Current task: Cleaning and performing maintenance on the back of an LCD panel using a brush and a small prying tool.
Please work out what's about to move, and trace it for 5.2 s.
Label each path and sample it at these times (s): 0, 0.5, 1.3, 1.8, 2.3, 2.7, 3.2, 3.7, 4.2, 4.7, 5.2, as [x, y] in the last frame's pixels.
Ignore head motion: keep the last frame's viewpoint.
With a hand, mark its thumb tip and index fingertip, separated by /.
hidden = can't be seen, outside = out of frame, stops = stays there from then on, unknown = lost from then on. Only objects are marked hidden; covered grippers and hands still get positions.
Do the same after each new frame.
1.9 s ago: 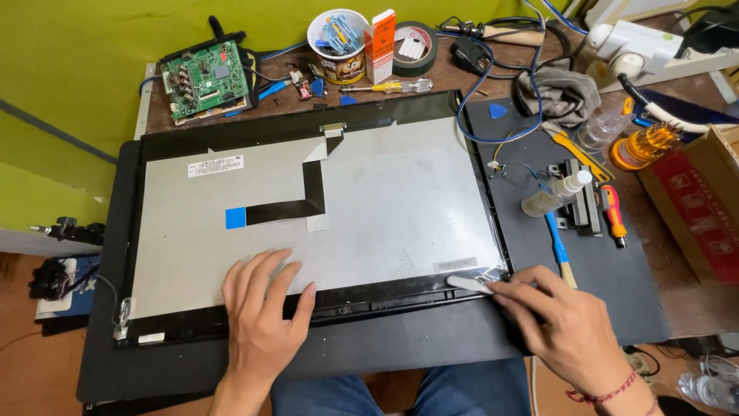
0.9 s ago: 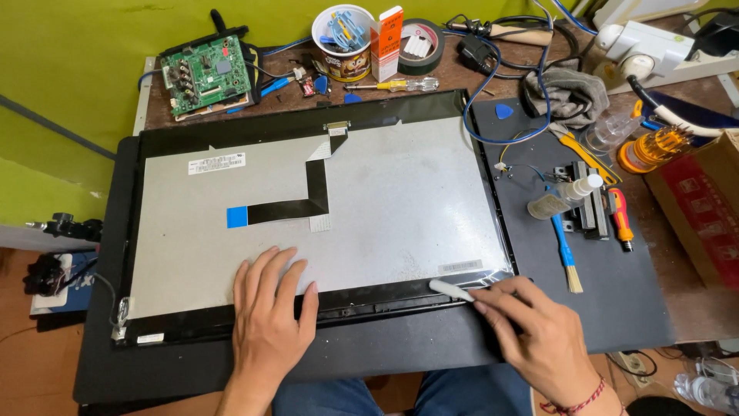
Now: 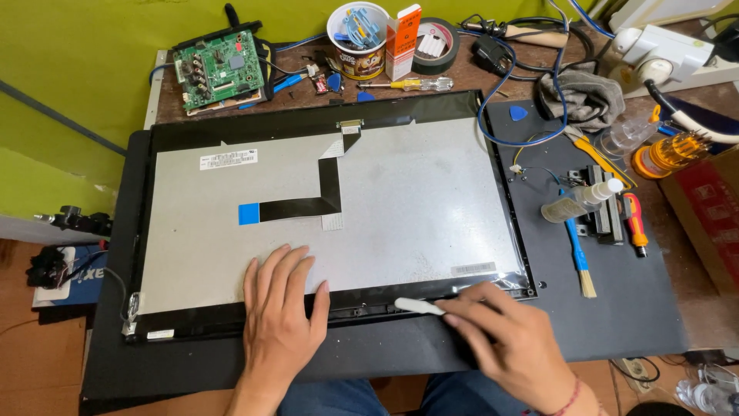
small white toothbrush-style brush: [446, 313] [488, 301] [479, 304] [432, 309] [431, 309] [423, 316] [403, 310] [406, 316] [417, 309] [417, 307] [401, 312]
right hand: [452, 320]/[438, 304] [492, 302]/[479, 297] [481, 305]/[470, 301] [435, 314]/[425, 303] [434, 312]/[423, 302] [423, 321]/[415, 308] [401, 309]/[394, 299] [406, 317]/[397, 309] [415, 308]/[409, 305] [415, 305]/[406, 298] [401, 314]/[393, 311]

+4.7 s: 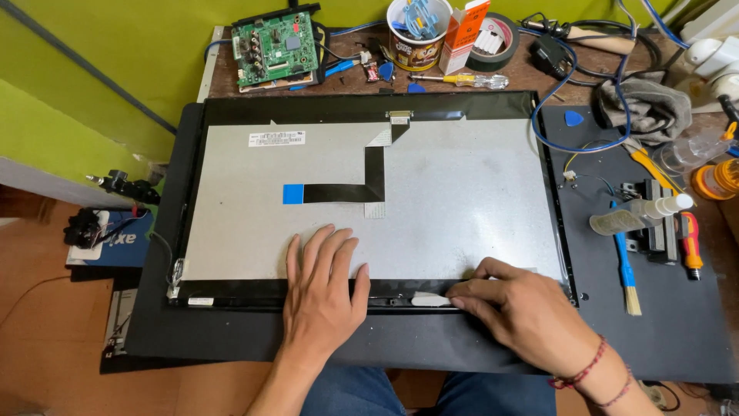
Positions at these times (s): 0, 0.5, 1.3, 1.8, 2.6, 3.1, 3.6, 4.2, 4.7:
small white toothbrush-style brush: [460, 303] [443, 307] [467, 310] [487, 315] [523, 324] [558, 326] [604, 313] [594, 302] [594, 303]
left hand: [363, 266]/[356, 244] [363, 265]/[356, 243] [365, 267]/[358, 245] [364, 266]/[356, 247] [364, 267]/[357, 245] [359, 267]/[354, 250] [481, 277]/[474, 255] stops
right hand: [458, 301]/[447, 294] [444, 308]/[434, 305] [467, 312]/[456, 304] [489, 318]/[477, 309] [526, 330]/[520, 318] [559, 330]/[554, 322] [606, 318]/[608, 318] [593, 305]/[603, 305] [591, 308]/[602, 307]

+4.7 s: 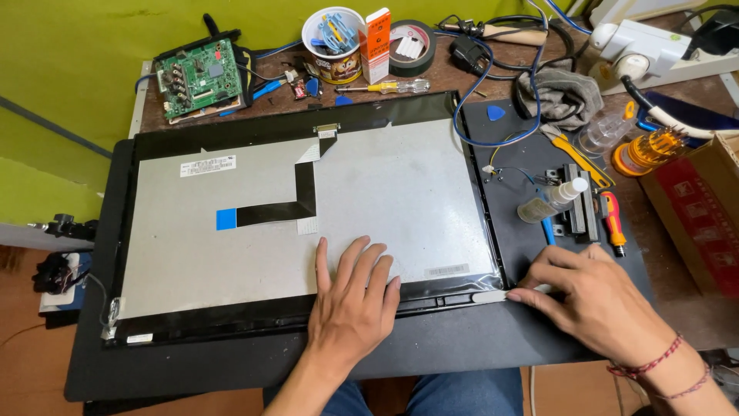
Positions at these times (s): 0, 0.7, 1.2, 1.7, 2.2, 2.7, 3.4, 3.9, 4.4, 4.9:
small white toothbrush-style brush: [520, 292] [463, 302] [480, 301] [491, 299] [534, 292] [549, 283] [541, 295] [556, 298] [517, 279] [471, 289]
right hand: [515, 298]/[528, 296] [456, 303]/[476, 298] [473, 303]/[493, 303] [488, 302]/[503, 304] [531, 297]/[543, 293] [561, 296]/[542, 275] [553, 305]/[530, 286] [566, 306]/[542, 292] [527, 287]/[512, 273] [478, 297]/[462, 280]

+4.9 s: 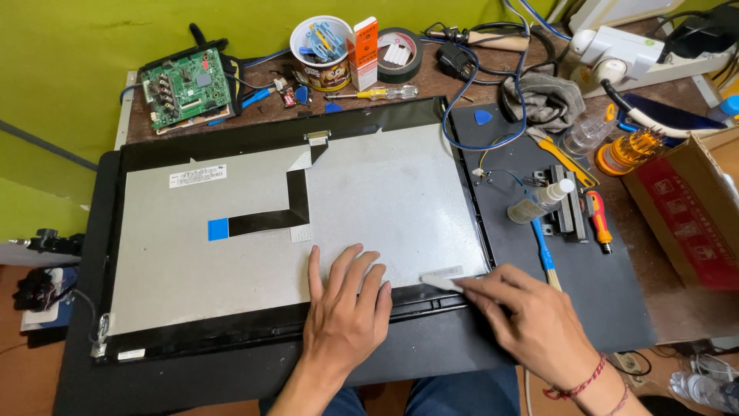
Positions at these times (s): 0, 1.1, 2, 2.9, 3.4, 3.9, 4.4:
small white toothbrush-style brush: [465, 290] [503, 256] [527, 265] [525, 274] stops
wide wooden paintbrush with red tip: hidden hidden hidden outside outside [736, 195] outside
cardboard box with red side: [692, 211] [692, 211] [692, 211] [692, 211] [692, 211] [692, 211] outside
left hand: [386, 282]/[383, 272] [369, 319]/[348, 260] [392, 282]/[394, 279] [499, 311]/[468, 323] [641, 296]/[639, 287] outside outside
right hand: [472, 297]/[457, 282] [507, 269]/[500, 249] [533, 281]/[533, 277] [607, 252]/[615, 230] outside outside/[738, 194] outside

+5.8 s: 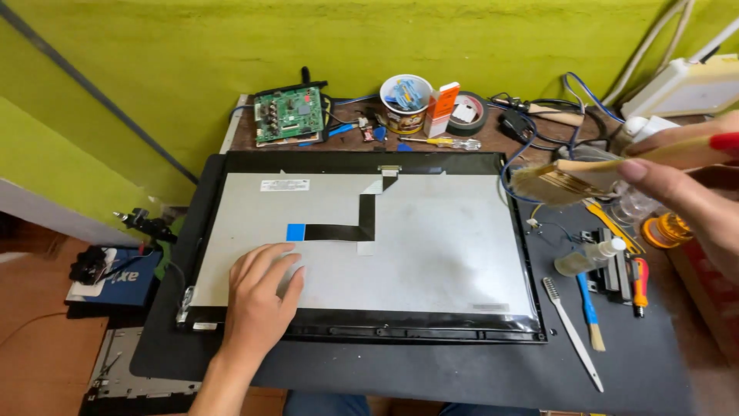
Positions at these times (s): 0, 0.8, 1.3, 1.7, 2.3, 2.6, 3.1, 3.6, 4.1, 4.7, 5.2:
wide wooden paintbrush with red tip: [606, 173] [589, 191] [582, 196] [564, 220] outside outside outside [520, 175] [484, 149] [508, 210] [546, 266]
black ribbon cable with blue tip: [361, 232] [361, 226] [360, 213] [361, 219] [363, 233] stops
left hand: [301, 271]/[299, 260] [376, 250]/[376, 229] [361, 217]/[360, 217] [387, 238]/[378, 219] [581, 284]/[596, 255] [729, 361]/outside [597, 370]/[604, 362] [344, 276]/[343, 261] [286, 296]/[279, 268] [285, 294]/[275, 272] [285, 294]/[274, 273]
right hand: [626, 162]/[637, 153] [599, 178]/[600, 174] [593, 186]/[593, 177] [578, 213]/[580, 207] outside outside outside [518, 178]/[517, 175] [495, 155]/[489, 148] [516, 201]/[515, 203] [554, 241]/[555, 254]

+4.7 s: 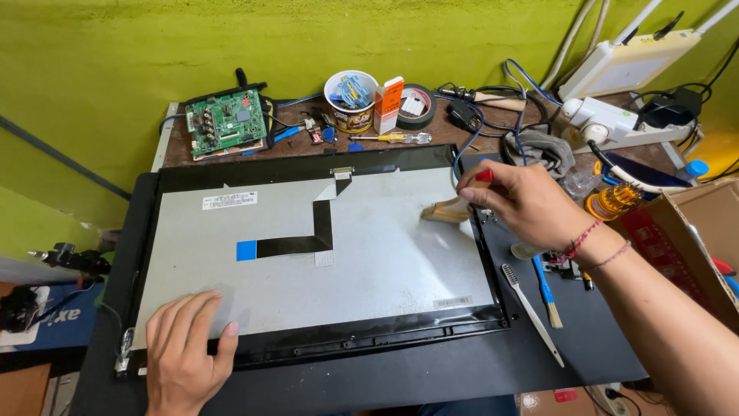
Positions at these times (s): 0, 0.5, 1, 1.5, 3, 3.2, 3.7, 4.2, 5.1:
wide wooden paintbrush with red tip: [457, 203] [499, 257] [422, 217] [429, 242] [396, 171] [399, 177] [417, 156] [348, 193] [292, 228]
black ribbon cable with blue tip: [318, 243] [318, 243] [318, 243] [318, 243] [318, 239] [316, 239] [314, 205] [318, 145] [309, 148]
left hand: [235, 325]/[222, 301] [235, 324]/[221, 303] [231, 321]/[214, 299] [229, 320]/[213, 300] [323, 269]/[313, 243] [327, 261]/[324, 246] [297, 218]/[311, 213] [303, 149]/[315, 152] [294, 148]/[299, 149]
right hand: [463, 193]/[463, 196] [503, 232]/[505, 244] [425, 208]/[427, 211] [439, 220]/[431, 224] [405, 155]/[404, 148] [410, 161]/[406, 155] [427, 144]/[425, 135] [349, 204]/[347, 200] [294, 226]/[291, 218]

